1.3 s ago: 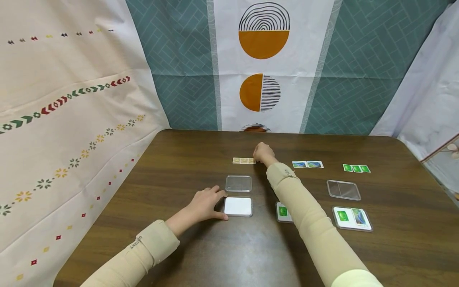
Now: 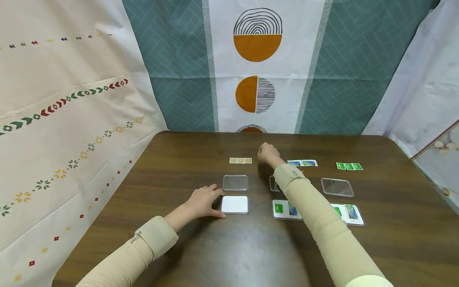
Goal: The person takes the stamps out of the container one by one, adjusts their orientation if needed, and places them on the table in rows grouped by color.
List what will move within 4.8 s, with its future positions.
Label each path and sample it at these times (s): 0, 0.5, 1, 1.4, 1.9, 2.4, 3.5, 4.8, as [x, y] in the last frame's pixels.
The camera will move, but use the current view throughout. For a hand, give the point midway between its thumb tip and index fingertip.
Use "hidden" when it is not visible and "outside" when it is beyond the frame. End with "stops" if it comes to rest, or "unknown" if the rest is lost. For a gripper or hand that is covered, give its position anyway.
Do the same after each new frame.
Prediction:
left hand: [223, 206] [223, 206] [224, 204] [227, 204] [240, 204] [259, 203] [272, 210] [272, 211]
right hand: [260, 158] [266, 160] [271, 163] [276, 164] [282, 168] [287, 174] [288, 196] [281, 207]

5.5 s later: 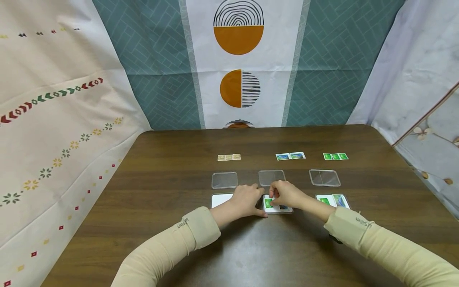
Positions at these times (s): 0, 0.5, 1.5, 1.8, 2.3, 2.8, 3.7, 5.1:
green stamp: [269, 203] [269, 203] [268, 203] [272, 203] [277, 198] [288, 188] [306, 172] [319, 156]
right hand: [270, 202] [271, 200] [268, 198] [272, 199] [277, 195] [288, 186] [306, 170] [319, 153]

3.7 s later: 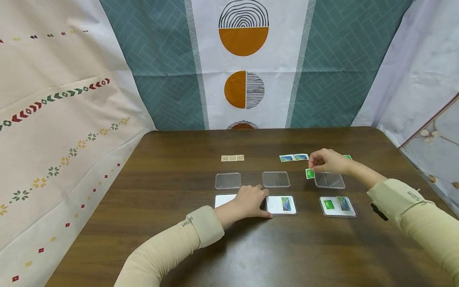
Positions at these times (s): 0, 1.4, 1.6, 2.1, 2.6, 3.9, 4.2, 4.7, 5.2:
green stamp: [310, 174] [323, 158] stops
right hand: [310, 172] [324, 155] [324, 156] [326, 155] [325, 154] [327, 155] [327, 156] [326, 160] [320, 166]

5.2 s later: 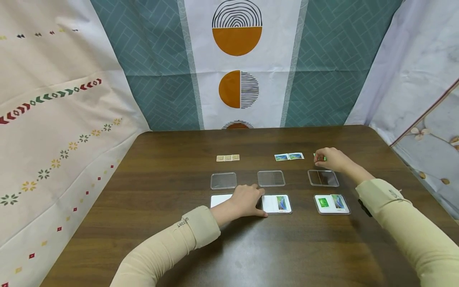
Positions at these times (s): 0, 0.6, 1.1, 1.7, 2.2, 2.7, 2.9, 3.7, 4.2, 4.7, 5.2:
right hand: [314, 164] [307, 174] [296, 181] [287, 189] [283, 199] [283, 200] [283, 199] [283, 199] [280, 198] [280, 198] [284, 196]

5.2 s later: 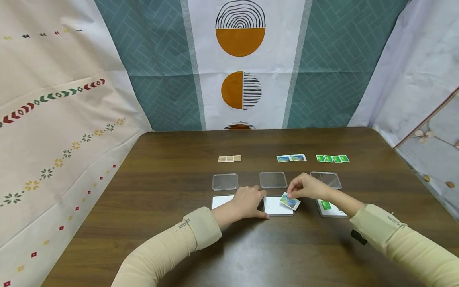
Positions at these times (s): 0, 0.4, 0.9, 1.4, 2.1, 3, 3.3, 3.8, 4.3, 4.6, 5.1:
blue landscape stamp: [290, 202] [291, 198] [297, 194] [294, 189] [288, 185] [279, 169] [277, 164] [273, 162] [270, 160] stops
right hand: [287, 198] [290, 196] [293, 191] [290, 186] [284, 182] [275, 167] [273, 162] [270, 160] [266, 158] stops

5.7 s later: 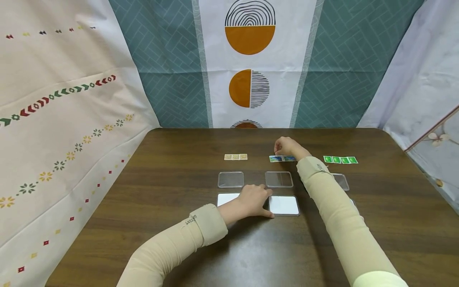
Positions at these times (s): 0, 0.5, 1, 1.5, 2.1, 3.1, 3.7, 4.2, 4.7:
left hand: [269, 207] [269, 207] [269, 206] [269, 207] [270, 206] [290, 206] [321, 204] [325, 204] [331, 204]
right hand: [275, 154] [279, 153] [282, 151] [287, 151] [299, 155] [332, 180] [349, 201] [353, 209] [350, 209]

